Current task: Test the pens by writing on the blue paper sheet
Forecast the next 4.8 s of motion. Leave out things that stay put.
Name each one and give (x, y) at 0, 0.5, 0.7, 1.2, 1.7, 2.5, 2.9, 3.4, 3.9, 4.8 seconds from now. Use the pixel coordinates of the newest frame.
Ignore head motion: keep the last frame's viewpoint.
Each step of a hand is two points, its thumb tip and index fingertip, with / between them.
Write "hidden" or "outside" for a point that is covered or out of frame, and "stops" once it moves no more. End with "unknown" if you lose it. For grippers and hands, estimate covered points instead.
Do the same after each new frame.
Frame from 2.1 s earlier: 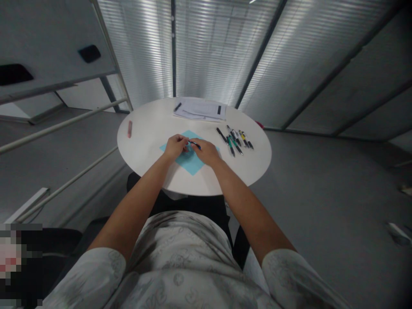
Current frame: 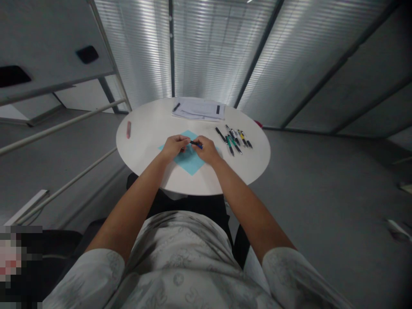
blue pen with black grip: (198, 144) (195, 142) (195, 142) (195, 142) (195, 143) (194, 142) (193, 143) (192, 141) stops
left hand: (190, 141)/(188, 142) (188, 139)/(187, 139) (187, 139)/(186, 139) (188, 139)/(187, 138) (187, 139)/(186, 138) (187, 139)/(186, 138) (186, 138)/(185, 139) (185, 137)/(184, 138) (184, 136)/(182, 137) (182, 133)/(179, 135)
right hand: (194, 146)/(193, 144) (194, 146)/(196, 140) (194, 144)/(197, 142) (194, 145)/(197, 142) (193, 146)/(196, 143) (194, 141)/(194, 147) (194, 141)/(195, 147) (193, 141)/(194, 145) (192, 142)/(195, 142) (196, 134)/(195, 139)

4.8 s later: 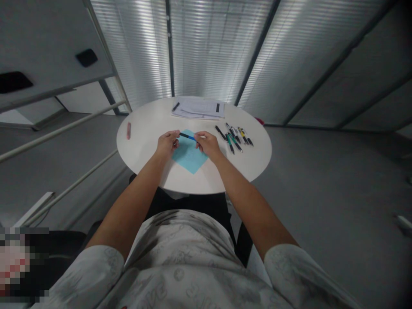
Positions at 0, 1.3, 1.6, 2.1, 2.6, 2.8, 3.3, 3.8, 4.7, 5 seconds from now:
blue pen with black grip: (191, 137) (208, 130) (206, 128) (202, 136) (208, 133) (215, 132) (209, 139) (218, 132) (223, 137) (226, 139)
left hand: (181, 132)/(179, 134) (172, 134)/(171, 134) (173, 135)/(173, 134) (175, 136)/(175, 135) stops
right hand: (196, 133)/(195, 138) (227, 120)/(211, 129) (213, 121)/(209, 130) (195, 135)/(196, 141) (204, 132)/(205, 139) (211, 129)/(209, 133) (203, 136)/(208, 127) (213, 136)/(216, 123) (225, 140)/(222, 139) (206, 144)/(203, 141)

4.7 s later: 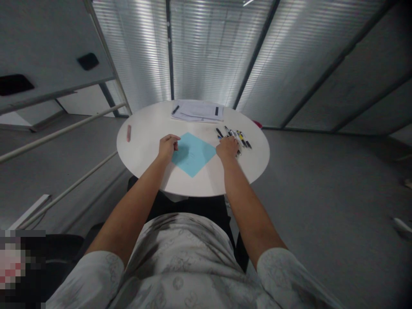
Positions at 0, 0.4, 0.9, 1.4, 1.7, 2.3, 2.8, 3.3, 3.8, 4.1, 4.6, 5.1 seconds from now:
pink pen: (129, 133) (129, 133) (135, 132) (140, 132) (177, 125) (188, 141) stops
left hand: (177, 141)/(179, 140) (176, 139)/(177, 136) (147, 138)/(142, 130) (139, 137)/(138, 134) (164, 128)/(166, 128) (174, 134)/(175, 137) (175, 137)/(176, 140) stops
right hand: (224, 144)/(221, 142) (205, 147)/(202, 144) (205, 147)/(201, 144) (204, 147)/(200, 144) (205, 138)/(204, 134) (199, 139)/(198, 143) (201, 139)/(200, 142) stops

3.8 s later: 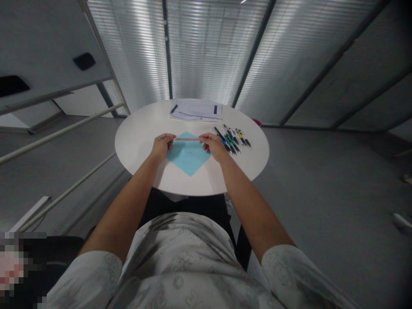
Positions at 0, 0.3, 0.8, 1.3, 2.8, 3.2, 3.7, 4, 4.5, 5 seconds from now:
right hand: (200, 138)/(200, 138) (200, 136)/(200, 139) (201, 137)/(200, 138) (201, 137)/(201, 139) (202, 136)/(201, 139) (202, 135)/(201, 138) (204, 131)/(204, 140) stops

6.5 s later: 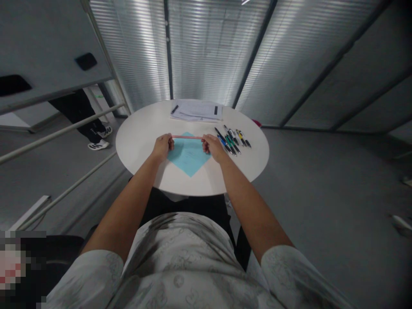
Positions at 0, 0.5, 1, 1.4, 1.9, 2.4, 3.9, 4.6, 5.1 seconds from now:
right hand: (203, 132)/(203, 142) (203, 131)/(203, 145) (203, 131)/(203, 143) (202, 132)/(204, 142) (202, 132)/(203, 142) (202, 131)/(202, 141) (199, 135)/(200, 142) (197, 138)/(199, 141) (198, 140)/(199, 139)

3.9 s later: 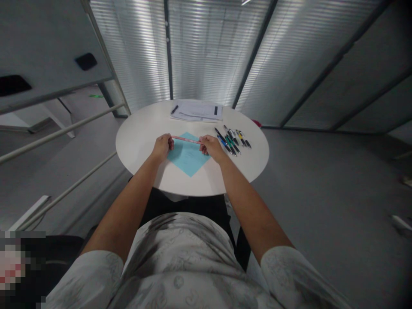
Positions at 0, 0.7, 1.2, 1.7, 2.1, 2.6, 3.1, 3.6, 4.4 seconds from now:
pink pen: (187, 140) (187, 138) (186, 138) (187, 139) (187, 137) (204, 134) (203, 139) (203, 138) (191, 139)
thin dark pen refill: hidden hidden hidden hidden hidden (169, 135) (169, 136) (173, 139) (184, 143)
right hand: (199, 136)/(200, 142) (197, 138)/(199, 141) (198, 140)/(200, 139) (198, 139)/(199, 141) (199, 139)/(201, 137) (218, 129)/(218, 131) (213, 127)/(214, 131) (212, 127)/(213, 129) (190, 147)/(186, 142)

